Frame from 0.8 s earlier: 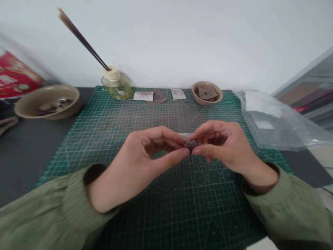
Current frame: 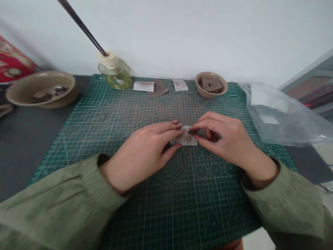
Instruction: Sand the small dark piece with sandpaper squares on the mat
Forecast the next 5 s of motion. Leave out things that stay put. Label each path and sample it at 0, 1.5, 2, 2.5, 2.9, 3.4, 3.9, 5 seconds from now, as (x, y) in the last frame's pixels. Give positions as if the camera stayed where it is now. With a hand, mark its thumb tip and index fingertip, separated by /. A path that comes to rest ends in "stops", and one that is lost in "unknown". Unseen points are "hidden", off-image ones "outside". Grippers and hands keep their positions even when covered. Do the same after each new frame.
left hand: (177, 145)/(184, 132) (179, 144)/(185, 133) (180, 144)/(184, 132) (179, 144)/(184, 132) (184, 142)/(185, 129) (189, 135)/(190, 130) (194, 146)/(192, 132) (179, 143)/(183, 135)
right hand: (196, 136)/(191, 132) (192, 138)/(188, 137) (192, 138)/(188, 137) (192, 137)/(188, 136) (190, 136)/(189, 126) (190, 145)/(193, 131) (191, 147)/(195, 132) (193, 137)/(187, 136)

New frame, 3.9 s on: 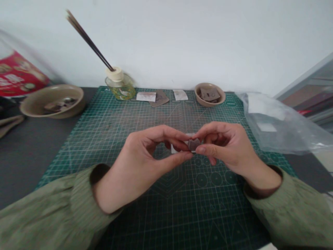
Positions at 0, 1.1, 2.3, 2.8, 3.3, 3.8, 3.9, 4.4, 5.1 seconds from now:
left hand: (194, 155)/(192, 142) (180, 151)/(184, 143) (188, 152)/(188, 139) (190, 152)/(191, 143) (192, 155)/(192, 144) (179, 153)/(184, 142) stops
right hand: (191, 156)/(194, 141) (193, 145)/(188, 144) (190, 150)/(192, 137) (191, 160)/(195, 142) (193, 159)/(196, 142) (195, 143)/(190, 140) (194, 144)/(190, 142) (193, 146)/(187, 146) (194, 146)/(187, 146)

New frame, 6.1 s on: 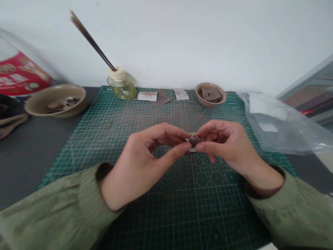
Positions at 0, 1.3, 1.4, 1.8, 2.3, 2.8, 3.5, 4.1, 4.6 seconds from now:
left hand: (193, 147)/(192, 140) (179, 150)/(183, 143) (179, 150)/(183, 144) (179, 151)/(183, 144) (178, 150)/(183, 144) (178, 150)/(184, 143) (192, 151)/(192, 139) (192, 155)/(192, 143) (187, 150)/(188, 136)
right hand: (192, 153)/(196, 139) (194, 144)/(189, 142) (194, 145)/(189, 142) (195, 146)/(188, 145) (192, 146)/(186, 145) (193, 145)/(187, 145) (191, 154)/(193, 138) (193, 158)/(196, 140) (191, 144)/(192, 134)

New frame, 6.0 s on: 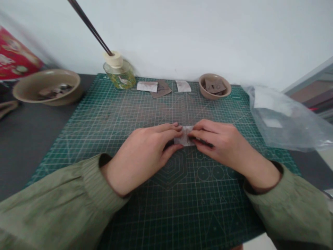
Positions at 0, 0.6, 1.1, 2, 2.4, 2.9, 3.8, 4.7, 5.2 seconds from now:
small dark clay piece: (191, 138) (196, 133) (197, 137) (194, 136) (194, 137) (193, 137) (197, 136) (199, 141) (199, 141)
left hand: (179, 146)/(184, 134) (190, 145)/(190, 130) (192, 145)/(193, 136) (179, 145)/(184, 138) (179, 145)/(183, 138) (180, 144)/(184, 138) (191, 146)/(195, 129) (194, 148)/(195, 138) (194, 147)/(193, 137)
right hand: (197, 140)/(190, 139) (195, 139)/(194, 129) (194, 148)/(196, 134) (198, 138)/(193, 136) (196, 139)/(190, 136) (197, 139)/(191, 137) (195, 142)/(195, 131) (194, 153)/(199, 137) (195, 147)/(196, 136)

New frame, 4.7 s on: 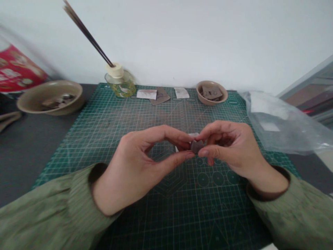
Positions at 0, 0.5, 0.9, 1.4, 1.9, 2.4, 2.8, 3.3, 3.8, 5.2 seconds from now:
small dark clay piece: (197, 147) (197, 146) (192, 142) (192, 144) (191, 141) (191, 140) (191, 139) (192, 143) (189, 142) (193, 140)
left hand: (192, 153)/(193, 143) (192, 153)/(191, 143) (179, 152)/(185, 144) (179, 151)/(184, 141) (178, 150)/(184, 142) (177, 149)/(187, 142) (178, 150)/(189, 142) (178, 150)/(187, 141) (179, 150)/(187, 142) (188, 150)/(190, 135)
right hand: (193, 158)/(198, 142) (193, 153)/(194, 142) (198, 143)/(188, 142) (197, 145)/(190, 145) (195, 144)/(189, 141) (195, 142)/(189, 140) (195, 143)/(190, 140) (194, 144)/(189, 141) (194, 143)/(189, 141) (192, 144)/(190, 134)

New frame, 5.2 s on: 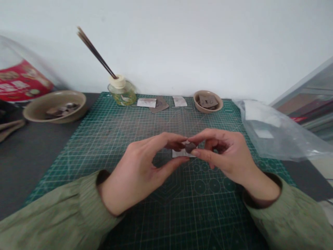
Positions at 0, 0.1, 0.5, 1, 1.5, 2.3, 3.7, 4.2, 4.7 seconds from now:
small dark clay piece: (190, 147) (191, 148) (193, 152) (191, 145) (192, 149) (193, 149) (194, 154) (192, 147) (191, 149)
left hand: (185, 158)/(187, 143) (186, 157)/(186, 145) (188, 160)/(189, 151) (180, 155)/(185, 143) (178, 157)/(183, 149) (178, 156)/(183, 149) (188, 162)/(190, 153) (185, 158)/(187, 147) (178, 158)/(182, 149)
right hand: (189, 152)/(188, 142) (189, 154)/(189, 144) (189, 161)/(190, 147) (192, 150)/(190, 143) (197, 149)/(191, 148) (195, 149)/(189, 148) (190, 167)/(192, 149) (190, 153)/(189, 144) (195, 151)/(188, 148)

